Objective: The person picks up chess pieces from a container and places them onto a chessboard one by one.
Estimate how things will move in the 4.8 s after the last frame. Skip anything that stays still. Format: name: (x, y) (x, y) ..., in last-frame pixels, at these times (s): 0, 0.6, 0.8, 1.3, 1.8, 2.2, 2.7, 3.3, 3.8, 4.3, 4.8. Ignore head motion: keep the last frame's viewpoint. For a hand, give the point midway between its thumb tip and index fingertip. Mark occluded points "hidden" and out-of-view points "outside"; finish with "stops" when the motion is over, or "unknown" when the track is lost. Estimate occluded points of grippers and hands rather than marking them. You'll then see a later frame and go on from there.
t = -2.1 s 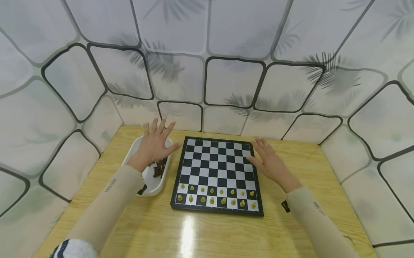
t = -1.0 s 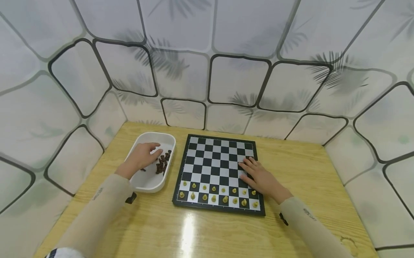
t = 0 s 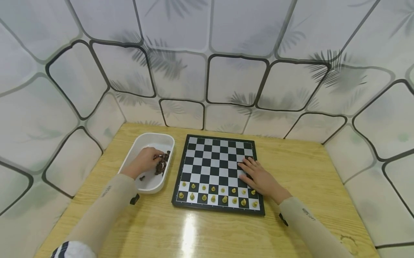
dark brown chess piece: hidden hidden hidden (159, 158) (160, 153) (161, 147) (172, 140) (185, 138) (200, 139) (212, 138) (223, 138)
left hand: (163, 156) (161, 157) (161, 157) (159, 161) (162, 155) (165, 147) (176, 141) (189, 140) (205, 139) (216, 140) (228, 139)

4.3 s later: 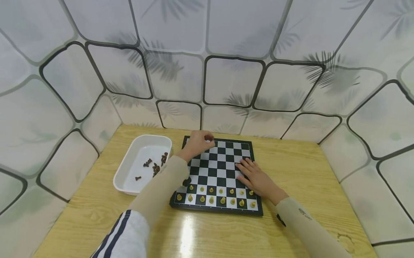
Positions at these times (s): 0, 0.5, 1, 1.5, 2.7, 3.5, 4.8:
dark brown chess piece: (210, 139) (221, 139) (227, 141) (231, 142) (234, 143) stops
left hand: (214, 141) (225, 140) (232, 143) (236, 144) (238, 145) stops

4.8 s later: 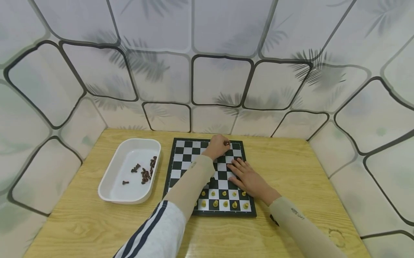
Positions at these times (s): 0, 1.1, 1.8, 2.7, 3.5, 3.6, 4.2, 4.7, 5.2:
left hand: (230, 145) (231, 145) (215, 134) (166, 138) (141, 156) (140, 157) (138, 165) stops

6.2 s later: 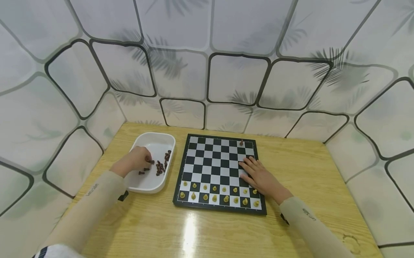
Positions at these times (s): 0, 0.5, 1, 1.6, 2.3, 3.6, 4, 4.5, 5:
dark brown chess piece: (151, 162) (152, 154) (153, 141) (169, 133) (184, 131) (198, 136) stops
left hand: (151, 164) (152, 157) (157, 144) (173, 136) (188, 133) (201, 138) stops

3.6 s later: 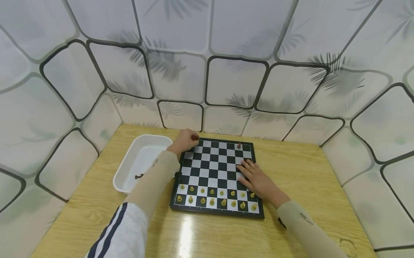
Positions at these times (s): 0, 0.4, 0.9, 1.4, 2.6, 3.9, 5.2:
left hand: (198, 140) (199, 141) (200, 142) (200, 141) (193, 133) (157, 157) (157, 164)

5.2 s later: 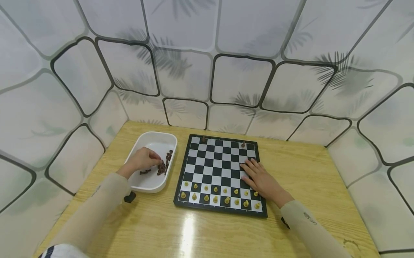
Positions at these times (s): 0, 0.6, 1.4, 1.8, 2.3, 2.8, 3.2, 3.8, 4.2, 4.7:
dark brown chess piece: (160, 165) (161, 167) (161, 165) (160, 156) (161, 147) (165, 139) (174, 134) (192, 132) (199, 132) (203, 131)
left hand: (162, 161) (165, 162) (165, 163) (164, 157) (164, 148) (169, 140) (177, 136) (196, 134) (203, 134) (207, 133)

